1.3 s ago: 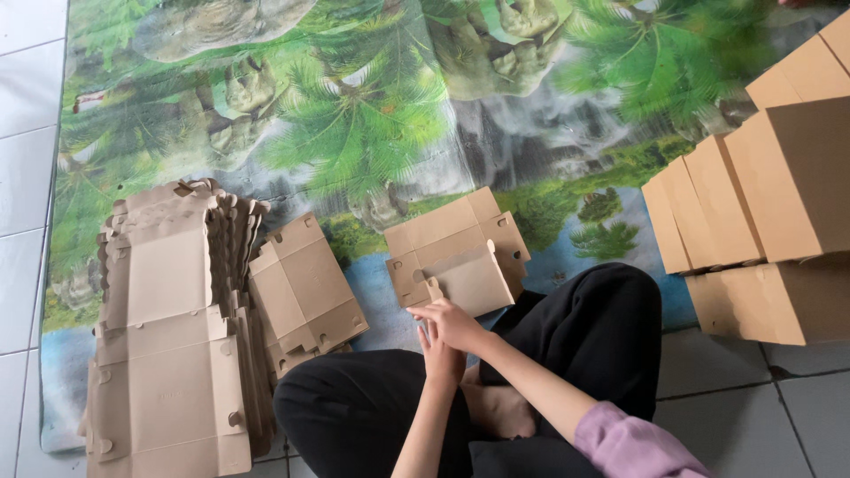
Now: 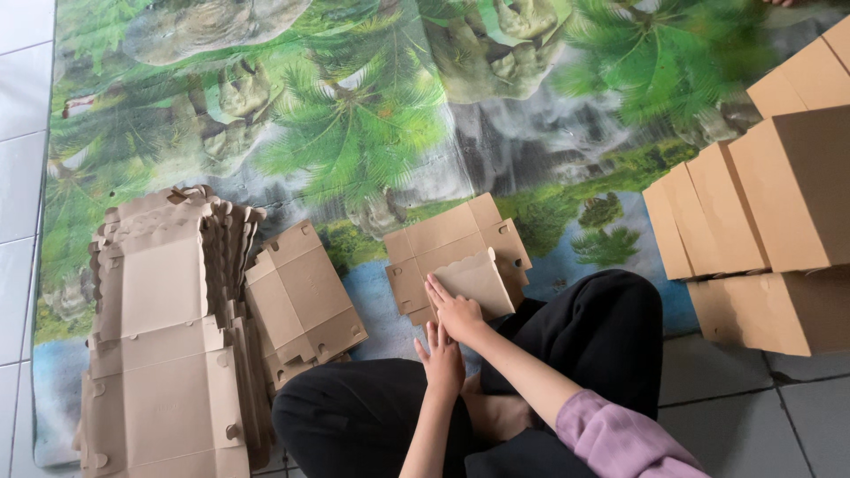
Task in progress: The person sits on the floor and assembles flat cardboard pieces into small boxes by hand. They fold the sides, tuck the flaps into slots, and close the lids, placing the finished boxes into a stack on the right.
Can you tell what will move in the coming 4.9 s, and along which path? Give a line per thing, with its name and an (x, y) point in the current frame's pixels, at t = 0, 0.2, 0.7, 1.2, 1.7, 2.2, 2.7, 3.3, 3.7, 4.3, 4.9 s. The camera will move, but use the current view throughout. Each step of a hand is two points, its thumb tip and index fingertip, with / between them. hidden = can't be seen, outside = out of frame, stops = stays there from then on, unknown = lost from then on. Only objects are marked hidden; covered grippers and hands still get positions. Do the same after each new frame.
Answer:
small brown die-cut cardboard box blank: (456, 262) (455, 261) (452, 268) (442, 263) (442, 262) (441, 261) (441, 261) (444, 269) (446, 269) (435, 276) (443, 256)
left hand: (455, 354)/(453, 325) (452, 354)/(450, 318) (455, 356)/(439, 315) (451, 353)/(435, 315) (450, 354)/(437, 316) (451, 354)/(438, 316) (453, 355)/(436, 316) (443, 340)/(422, 317) (420, 343)/(408, 321) (395, 342)/(391, 336) (412, 338)/(395, 331)
right hand: (440, 314)/(428, 281) (448, 316)/(439, 295) (505, 294)/(502, 267) (495, 322)/(469, 290) (484, 298)/(463, 265) (479, 295)/(462, 267) (485, 335)/(475, 303) (496, 314)/(488, 289) (474, 313)/(478, 305) (482, 274)/(483, 261) (506, 294)/(521, 261)

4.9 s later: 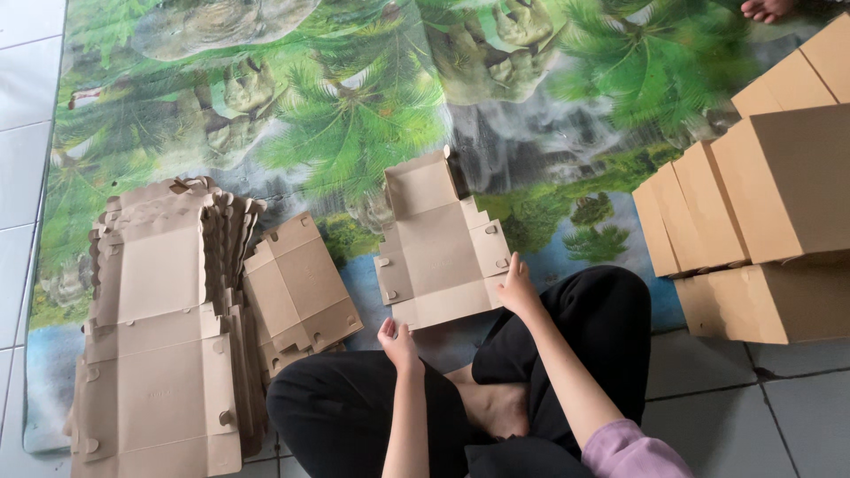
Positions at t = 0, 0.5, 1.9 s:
small brown die-cut cardboard box blank: (438, 247) (437, 243) (419, 236)
left hand: (407, 325)/(390, 319) (407, 326)/(395, 308) (445, 338)/(428, 303)
right hand: (498, 284)/(514, 253) (495, 285)/(496, 261) (466, 318)/(464, 281)

